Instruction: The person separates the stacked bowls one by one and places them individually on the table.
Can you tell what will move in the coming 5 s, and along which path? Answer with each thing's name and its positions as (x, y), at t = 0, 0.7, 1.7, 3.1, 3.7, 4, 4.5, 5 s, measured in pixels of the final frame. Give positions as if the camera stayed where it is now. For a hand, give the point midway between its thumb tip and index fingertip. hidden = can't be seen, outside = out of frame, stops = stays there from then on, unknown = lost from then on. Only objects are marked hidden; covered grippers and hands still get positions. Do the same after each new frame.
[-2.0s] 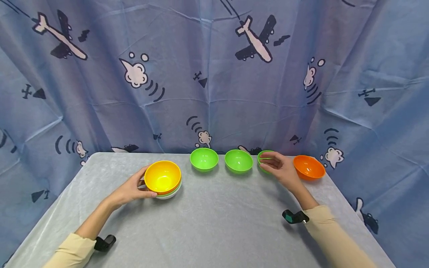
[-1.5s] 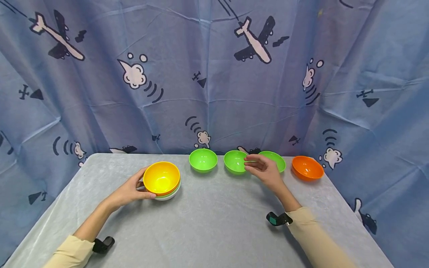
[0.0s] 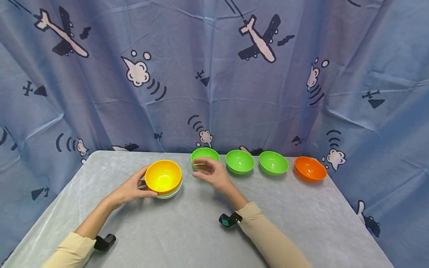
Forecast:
yellow bowl: (164, 176) (164, 176) (164, 177) (182, 164) (220, 164) (235, 166) (251, 169) (281, 179)
right hand: (202, 168) (183, 174) (176, 174) (195, 163) (232, 163) (246, 165) (262, 168) (291, 178)

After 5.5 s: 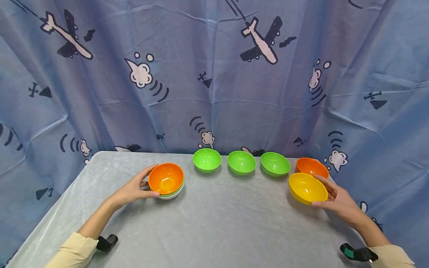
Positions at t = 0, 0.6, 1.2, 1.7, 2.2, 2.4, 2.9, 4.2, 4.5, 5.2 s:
yellow bowl: (308, 189) (322, 197) (327, 197) stops
right hand: (319, 187) (334, 194) (336, 196) (342, 186) (330, 168) (316, 165) (286, 156) (225, 160) (215, 164) (193, 172)

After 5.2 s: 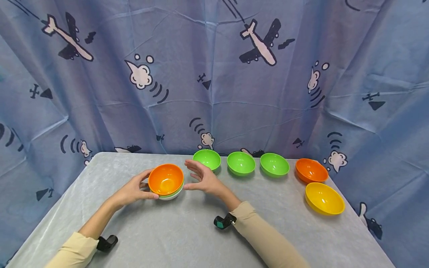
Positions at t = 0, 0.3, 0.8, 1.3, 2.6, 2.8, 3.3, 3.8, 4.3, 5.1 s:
orange bowl: (166, 179) (166, 179) (166, 179) (166, 180) (171, 169) (177, 169) (202, 173) (231, 176) (255, 181) (277, 192)
right hand: (193, 173) (186, 176) (179, 177) (179, 178) (186, 168) (191, 169) (214, 171) (243, 175) (267, 180) (289, 190)

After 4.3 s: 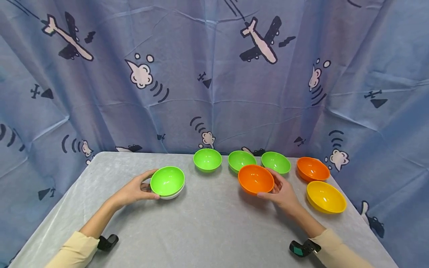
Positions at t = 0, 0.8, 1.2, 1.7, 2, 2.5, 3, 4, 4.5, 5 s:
orange bowl: (256, 180) (278, 191) (283, 191) stops
right hand: (268, 179) (290, 189) (295, 189) (295, 187) (296, 184) (297, 174) (277, 160) (223, 167) (201, 172) (185, 176)

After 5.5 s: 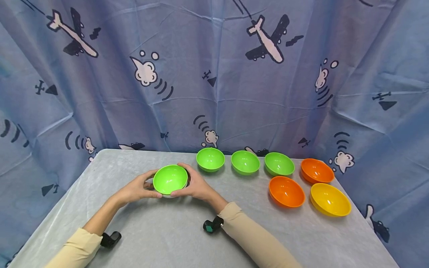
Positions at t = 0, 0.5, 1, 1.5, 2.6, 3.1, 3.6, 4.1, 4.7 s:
green bowl: (170, 179) (170, 179) (170, 179) (169, 179) (171, 176) (191, 168) (206, 168) (225, 175) (241, 185)
right hand: (183, 177) (182, 178) (181, 178) (181, 178) (184, 174) (203, 167) (218, 167) (236, 173) (252, 184)

